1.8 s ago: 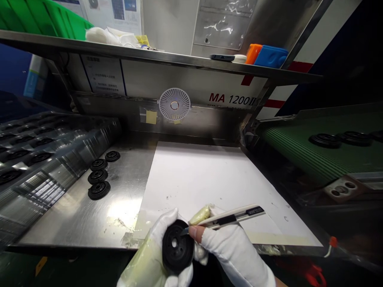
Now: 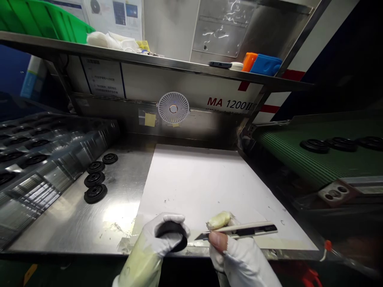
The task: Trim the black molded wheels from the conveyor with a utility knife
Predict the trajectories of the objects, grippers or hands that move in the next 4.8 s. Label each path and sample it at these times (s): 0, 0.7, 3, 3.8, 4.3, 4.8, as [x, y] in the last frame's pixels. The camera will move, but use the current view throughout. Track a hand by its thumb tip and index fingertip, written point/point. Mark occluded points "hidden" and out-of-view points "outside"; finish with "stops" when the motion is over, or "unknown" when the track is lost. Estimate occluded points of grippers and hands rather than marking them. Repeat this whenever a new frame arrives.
white utility knife: [237, 231] [228, 245] [204, 196] [186, 218] [180, 224] [176, 227]
black molded wheel: [172, 236] [182, 248] [100, 181] stops
black molded wheel: [315, 146] [315, 146] [197, 212] [172, 219] [171, 219] [173, 213]
left hand: [187, 233]/[183, 219] [199, 247]/[198, 236] [180, 190]/[185, 190] [172, 197]/[173, 198] [173, 201]/[175, 189] [170, 198]/[172, 187]
right hand: [209, 228]/[209, 229] [193, 235]/[196, 240] [204, 198]/[197, 201] [187, 220]/[184, 218] [186, 225]/[182, 228] [181, 230]/[178, 233]

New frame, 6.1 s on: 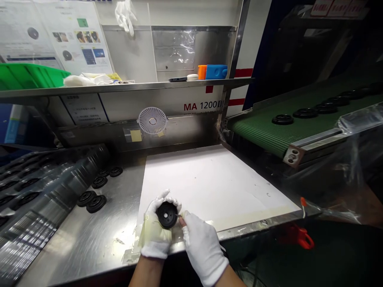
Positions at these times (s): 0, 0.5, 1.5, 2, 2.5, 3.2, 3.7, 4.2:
white utility knife: [181, 216] [180, 218] [192, 219] hidden hidden [246, 218] [219, 219] [220, 229]
black molded wheel: [167, 214] [167, 214] [166, 212] [211, 220] [195, 227] [187, 247] [179, 252] [182, 263]
left hand: [164, 199]/[165, 189] [164, 200]/[166, 192] [162, 198]/[165, 191] [200, 197]/[206, 191] [190, 202]/[200, 205] [179, 225]/[190, 214] [180, 224]/[197, 243] [182, 228]/[197, 268]
right hand: [183, 220]/[181, 222] [183, 222]/[181, 223] [192, 221]/[190, 225] unknown

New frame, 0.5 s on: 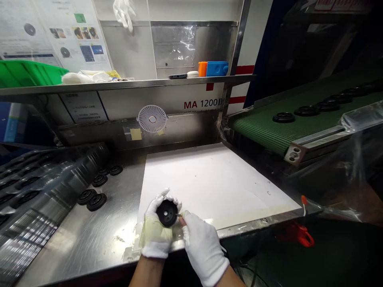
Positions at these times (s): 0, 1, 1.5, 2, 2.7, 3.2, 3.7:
white utility knife: [180, 216] [192, 218] hidden hidden [246, 216] [219, 218] [220, 228]
black molded wheel: [167, 213] [166, 211] [211, 219] [195, 225] [187, 245] [178, 250] [182, 261]
left hand: [164, 199]/[166, 190] [162, 197]/[164, 189] [200, 196]/[206, 189] [190, 201]/[200, 204] [179, 224]/[190, 212] [180, 222]/[197, 241] [182, 226]/[197, 266]
right hand: [183, 220]/[181, 222] [192, 219]/[190, 223] unknown

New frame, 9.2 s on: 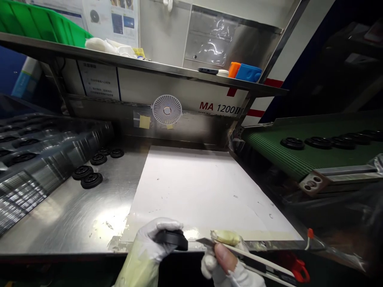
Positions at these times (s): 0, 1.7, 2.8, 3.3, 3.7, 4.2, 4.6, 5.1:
white utility knife: [247, 258] [227, 245] [295, 168] [266, 191] [232, 219] [160, 277] [172, 259] [163, 195]
black molded wheel: [171, 239] [178, 259] hidden hidden [72, 182] stops
black molded wheel: [292, 143] [292, 143] [292, 143] [233, 176] [192, 198] [148, 222] [141, 218] [152, 207]
left hand: [181, 238]/[176, 227] [195, 265]/[198, 260] unknown
right hand: [211, 240]/[207, 238] [209, 239]/[206, 252] [312, 164]/[299, 151] unknown

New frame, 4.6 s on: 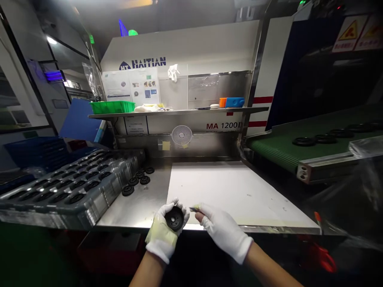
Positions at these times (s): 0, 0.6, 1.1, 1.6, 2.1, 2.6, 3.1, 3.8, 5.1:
white utility knife: [196, 210] [188, 190] [189, 200] [192, 192] [189, 187] [190, 190] [190, 189] [189, 189] [186, 191]
black molded wheel: [174, 218] [181, 213] [181, 211] [184, 200] [182, 200] [184, 202] [181, 201] stops
left hand: [176, 205]/[176, 202] [178, 181]/[180, 179] [179, 181]/[180, 181] [187, 175]/[186, 173] [183, 171]/[182, 171] [182, 174]/[182, 173] [180, 174]/[181, 173] [178, 174]/[177, 173] [182, 172]/[182, 173]
right hand: [198, 215]/[199, 222] [189, 192]/[188, 197] [190, 200]/[191, 207] [195, 191]/[194, 197] [191, 188]/[190, 194] [191, 190]/[190, 195] [191, 190]/[190, 195] [190, 189]/[190, 194] [188, 192]/[187, 196]

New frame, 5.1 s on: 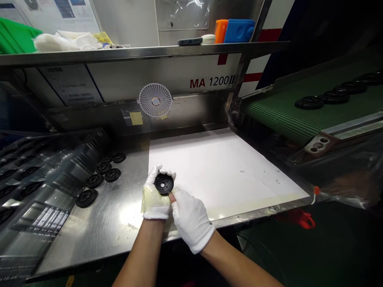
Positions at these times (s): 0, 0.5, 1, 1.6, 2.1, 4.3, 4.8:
black molded wheel: [163, 184] [165, 185] [166, 186] [168, 185] [164, 185] [155, 201] [152, 194]
left hand: [160, 168]/[160, 168] [162, 170]/[162, 169] [163, 169]/[162, 169] [163, 171]/[164, 165] [159, 169]/[162, 168] [147, 177]/[153, 174] [137, 175]/[144, 172]
right hand: [173, 195]/[173, 198] [175, 196]/[174, 199] [176, 197]/[174, 200] [178, 197]/[176, 200] [175, 202]/[176, 212] unknown

